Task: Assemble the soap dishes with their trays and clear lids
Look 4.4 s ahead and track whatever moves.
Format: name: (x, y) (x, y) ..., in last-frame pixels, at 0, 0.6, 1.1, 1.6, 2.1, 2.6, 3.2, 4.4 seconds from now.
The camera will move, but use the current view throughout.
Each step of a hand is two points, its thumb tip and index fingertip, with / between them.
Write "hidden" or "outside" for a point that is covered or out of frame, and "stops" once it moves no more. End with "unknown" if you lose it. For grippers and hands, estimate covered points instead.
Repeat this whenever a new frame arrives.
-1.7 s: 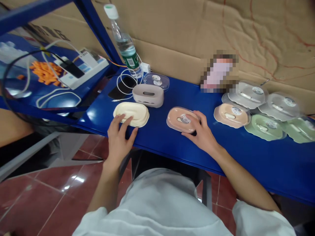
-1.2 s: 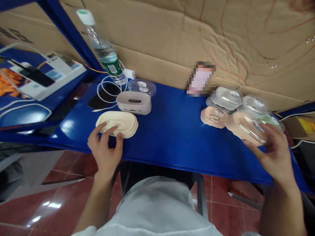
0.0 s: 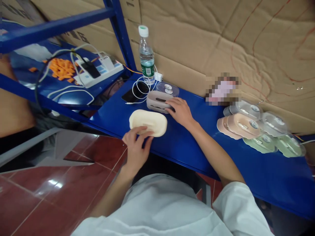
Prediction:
cream oval tray: (149, 123) (177, 133) hidden hidden hidden hidden hidden hidden
mauve slotted soap dish: (160, 100) (186, 121) (182, 127) (182, 126) (182, 126) (185, 126) stops
clear lid with sticker: (167, 89) (167, 89) (167, 89) (167, 89) (171, 91) (187, 110) (185, 121) (187, 122)
left hand: (151, 136)/(152, 134) (173, 136)/(177, 124) (172, 136)/(176, 127) (169, 121)/(175, 110) (168, 93)/(173, 86) (179, 119)/(186, 111) (175, 131)/(187, 126) (151, 128)/(155, 120)
right hand: (166, 108)/(165, 101) (191, 135)/(189, 129) (185, 140)/(182, 135) (185, 139)/(182, 133) (187, 137)/(186, 128) (187, 135)/(200, 119) (188, 135)/(189, 123) (188, 135)/(193, 123)

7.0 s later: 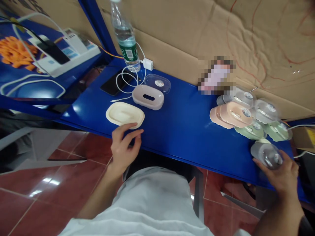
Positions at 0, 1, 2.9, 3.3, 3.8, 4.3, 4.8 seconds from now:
cream oval tray: (125, 115) (125, 115) (154, 123) (151, 123) (134, 125) hidden hidden
mauve slotted soap dish: (266, 156) (238, 152) (261, 128) stops
mauve slotted soap dish: (148, 97) (148, 97) (148, 97) (148, 97) (138, 110) (135, 115) (138, 117)
clear lid with sticker: (270, 155) (242, 152) (264, 125) stops
left hand: (138, 134)/(143, 131) (189, 160)/(195, 155) (153, 138)/(159, 134) (148, 136)/(151, 134) (139, 130)/(121, 106) (138, 128)/(135, 114) (135, 128)/(128, 108)
right hand: (254, 160)/(283, 150) (232, 161)/(247, 142) unknown

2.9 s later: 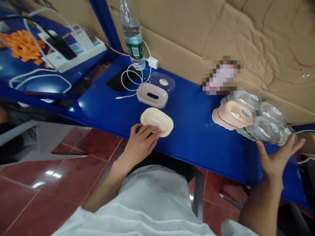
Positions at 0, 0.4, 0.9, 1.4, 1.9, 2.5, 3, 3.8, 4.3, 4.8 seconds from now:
cream oval tray: (157, 122) (154, 122) (138, 123) hidden hidden hidden hidden hidden hidden hidden
mauve slotted soap dish: (152, 96) (152, 96) (142, 108) (138, 112) (141, 115) (145, 118) (150, 122) (306, 162) (307, 144) (308, 119)
clear lid with sticker: (162, 83) (162, 83) (162, 83) (162, 83) (162, 84) (148, 115) (152, 119) (310, 161) (311, 142) (311, 116)
left hand: (156, 136)/(162, 133) (151, 134)/(154, 133) (142, 128)/(126, 104) (141, 126)/(139, 112) (138, 126)/(133, 106) (142, 130)/(132, 104) (142, 133)/(138, 111) (141, 124)/(142, 118) (141, 121)/(142, 117) (172, 107)/(175, 104)

